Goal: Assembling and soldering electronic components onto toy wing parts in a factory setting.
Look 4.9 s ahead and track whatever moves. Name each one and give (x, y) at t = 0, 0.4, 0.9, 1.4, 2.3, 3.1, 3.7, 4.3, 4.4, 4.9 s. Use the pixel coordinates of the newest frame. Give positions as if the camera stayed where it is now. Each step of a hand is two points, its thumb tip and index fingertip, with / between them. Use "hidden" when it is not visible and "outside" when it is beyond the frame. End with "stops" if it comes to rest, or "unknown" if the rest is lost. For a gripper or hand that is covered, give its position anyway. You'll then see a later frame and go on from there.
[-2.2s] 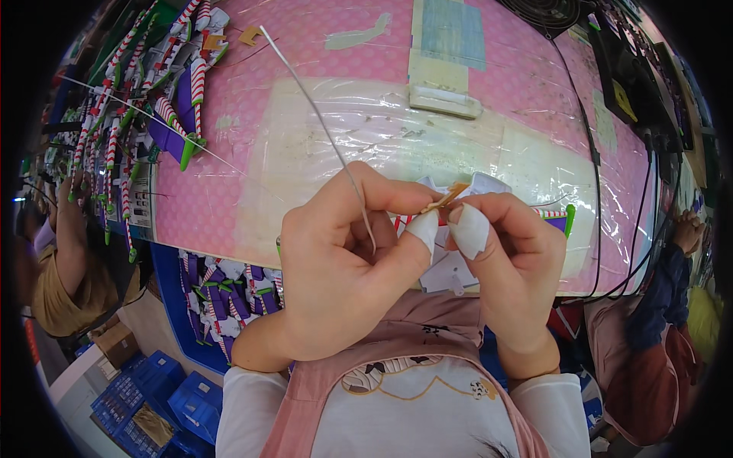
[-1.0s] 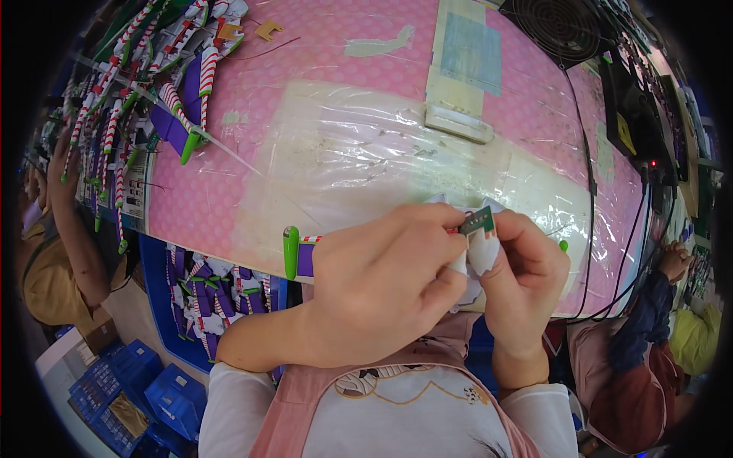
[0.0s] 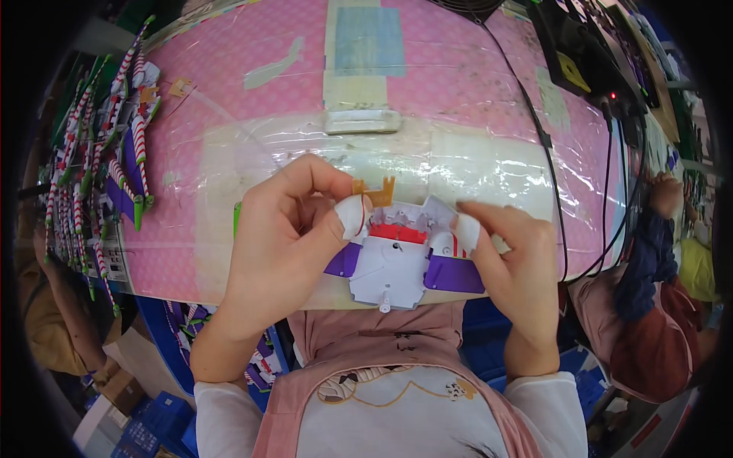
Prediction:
small green and tan circuit board: (373, 191) (359, 199) (359, 179) (383, 181) (397, 194) (400, 195) (400, 192) (402, 184) (400, 181) (415, 196)
long silver solder wire: (275, 166) (269, 190) (264, 183) (290, 176) (305, 179) (294, 185) (295, 175) (306, 157) (303, 160) (217, 181)
left hand: (361, 203)/(355, 192) (354, 214)/(344, 205) (353, 191)/(342, 182) (365, 209)/(356, 190) (358, 224)/(367, 192) (357, 222)/(368, 194) (372, 221)/(364, 198) (371, 212)/(360, 188) (372, 214)/(364, 191) (388, 243)/(404, 219)
right hand: (469, 226)/(474, 222) (481, 218)/(475, 204) (431, 223)/(428, 207) (416, 206)/(412, 197) (419, 200)/(413, 198) (424, 200)/(414, 200) (426, 199)/(414, 202) (427, 194)/(417, 191) (422, 200)/(415, 193) (432, 194)/(424, 215)

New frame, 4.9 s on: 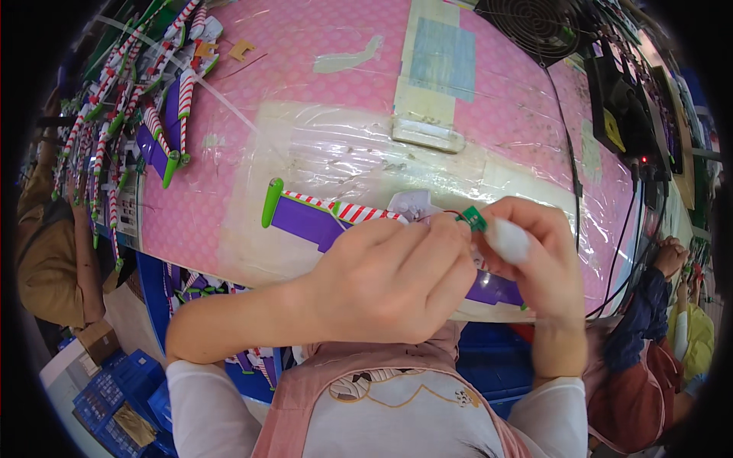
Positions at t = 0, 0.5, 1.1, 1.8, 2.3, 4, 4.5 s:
purple and white toy wing assembly: (401, 223) (401, 223) (401, 223) (401, 223) (401, 223) outside outside
small green and tan circuit board: (472, 219) (461, 149) (461, 149) (461, 149) (461, 149) hidden hidden
soldering iron: hidden (625, 105) (543, 187) (544, 189) (544, 194) hidden hidden
long silver solder wire: (275, 155) (333, 129) (378, 172) (397, 170) (398, 172) (371, 220) (316, 210)
left hand: (435, 256)/(458, 238) (396, 147)/(391, 120) (382, 180)/(378, 169) (395, 180)/(394, 167) (395, 184)/(393, 170) (374, 276)/(395, 242) (55, 170)/(66, 153)
right hand: (486, 219)/(470, 237) (641, 126)/(615, 115) (583, 191)/(570, 202) (580, 190)/(569, 204) (584, 195)/(571, 201) outside (307, 24)/(300, 30)

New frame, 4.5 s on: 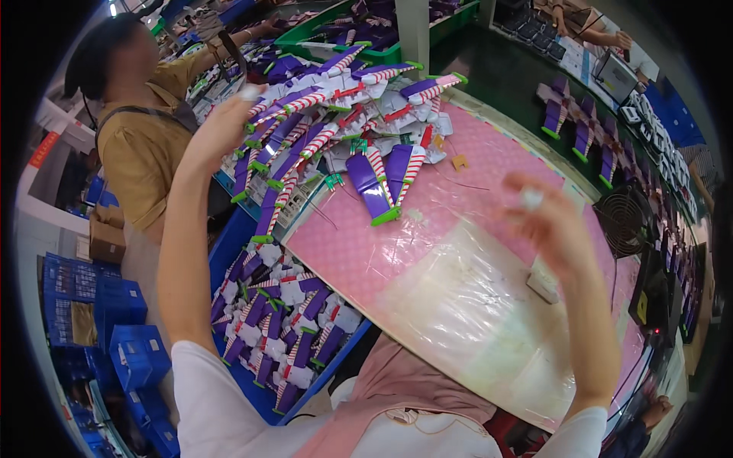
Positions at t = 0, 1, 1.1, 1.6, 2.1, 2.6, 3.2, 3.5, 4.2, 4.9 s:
small green and tan circuit board: hidden hidden hidden hidden (539, 326) (540, 330) (541, 334) (543, 330) (555, 334) (550, 319)
long silver solder wire: (478, 304) (421, 257) (433, 256) (454, 273) (475, 290) (494, 307) (508, 296) (523, 301) (490, 285) (521, 278)
left hand: (252, 100)/(266, 96) (491, 271)/(487, 266) (494, 285)/(488, 283) (536, 327)/(539, 317) (521, 323)/(522, 310) (518, 336)/(523, 323) (512, 340)/(522, 324) (512, 341)/(525, 329) (529, 334)/(545, 329) (537, 327)/(534, 314)
right hand: (530, 193)/(516, 185) (525, 300)/(527, 296) (513, 307)/(517, 306) (529, 365)/(536, 357) (541, 350)/(543, 339) (536, 343)/(534, 342) (534, 347)/(533, 344) (535, 346)/(534, 342) (576, 339)/(552, 354) (553, 340)/(550, 335)

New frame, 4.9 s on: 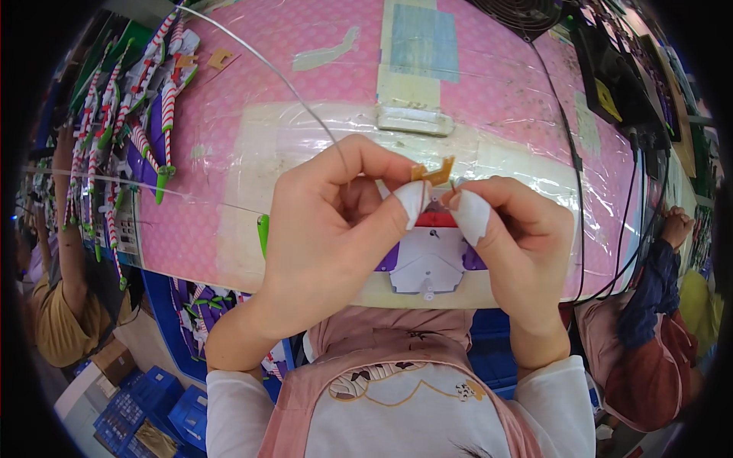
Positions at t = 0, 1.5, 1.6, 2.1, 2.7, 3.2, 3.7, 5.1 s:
small green and tan circuit board: (433, 172) (461, 177) (461, 169) (458, 132) stops
soldering iron: hidden hidden hidden (631, 82) (539, 166) (541, 167) (532, 171) (631, 107)
long silver solder wire: (332, 140) (272, 150) (278, 98) (214, 149) (379, 176) (380, 173) (386, 167) (199, 218)
left hand: (414, 196)/(400, 176) (436, 207)/(456, 195) (448, 196)/(460, 184) (353, 125)/(345, 125) (369, 186)/(360, 177) (369, 184)/(359, 174) (368, 178)/(356, 171) (351, 223)/(372, 168)
right hand: (459, 203)/(454, 194) (482, 182)/(466, 195) (464, 164)/(469, 182) (657, 100)/(638, 90) (585, 171)/(566, 172) (589, 172)/(571, 174) (582, 169)/(566, 175) (533, 197)/(536, 192)

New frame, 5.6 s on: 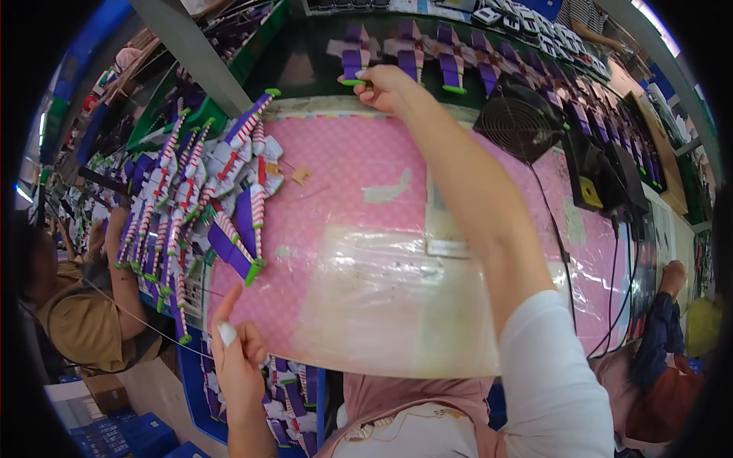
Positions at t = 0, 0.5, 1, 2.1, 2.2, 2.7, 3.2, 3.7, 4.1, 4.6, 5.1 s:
purple and white toy wing assembly: (356, 52) (321, 71) hidden hidden hidden hidden hidden hidden hidden hidden hidden
purple and white toy wing assembly: hidden hidden (363, 251) (465, 345) (484, 336) (449, 351) stops
small green and tan circuit board: hidden hidden hidden (483, 289) (483, 289) (459, 292) (429, 296) (438, 286) (415, 282) (426, 298) (439, 304)
long silver solder wire: (195, 349) (201, 356) (211, 366) hidden hidden hidden hidden hidden hidden (353, 310) (360, 327)
left hand: (223, 323)/(238, 291) (141, 265)/(138, 248) (374, 427)/(379, 401) (365, 293)/(356, 289) (437, 286)/(427, 278) (414, 298)/(410, 279) (413, 305)/(398, 285) (422, 312)/(419, 291) (407, 292)/(393, 274) (411, 317)/(411, 303) (428, 323)/(423, 309)
right hand: (356, 73)/(350, 71) (338, 188)/(330, 186) (377, 309)/(345, 301) (449, 347)/(454, 344) (432, 359)/(436, 357) (432, 318)/(431, 305) (437, 313)/(436, 305) (436, 304)/(437, 297) (444, 311)/(443, 304) (446, 323)/(441, 312) (449, 327)/(449, 317)

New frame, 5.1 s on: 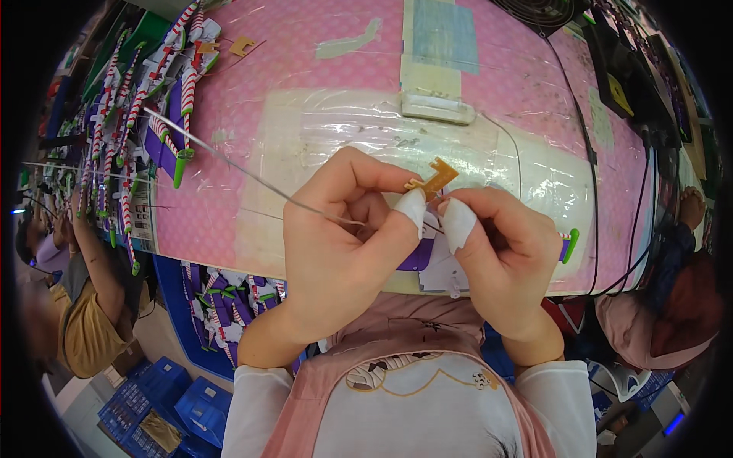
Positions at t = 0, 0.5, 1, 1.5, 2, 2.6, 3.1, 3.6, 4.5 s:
small green and tan circuit board: (433, 179) (437, 186) (446, 199) (460, 201) (431, 175) (391, 142) (436, 168) (456, 170) (457, 172)
long silver solder wire: (309, 208) (314, 207) (323, 196) (307, 227) hidden hidden (305, 147) (348, 156) (350, 163)
left hand: (414, 202)/(406, 181) (419, 213)/(415, 188) (423, 226)/(420, 207) (422, 236)/(441, 221) (399, 211)/(432, 179) (373, 154)/(368, 129) (423, 185)/(418, 166) (430, 198)/(418, 175) (434, 205)/(421, 175)
right hand: (447, 212)/(447, 197) (449, 214)/(452, 200) (456, 210)/(448, 201) (464, 221)/(455, 211) (451, 180)/(444, 192) (503, 184)/(501, 178) (478, 205)/(467, 192) (482, 201)/(482, 186) (472, 204)/(480, 195)

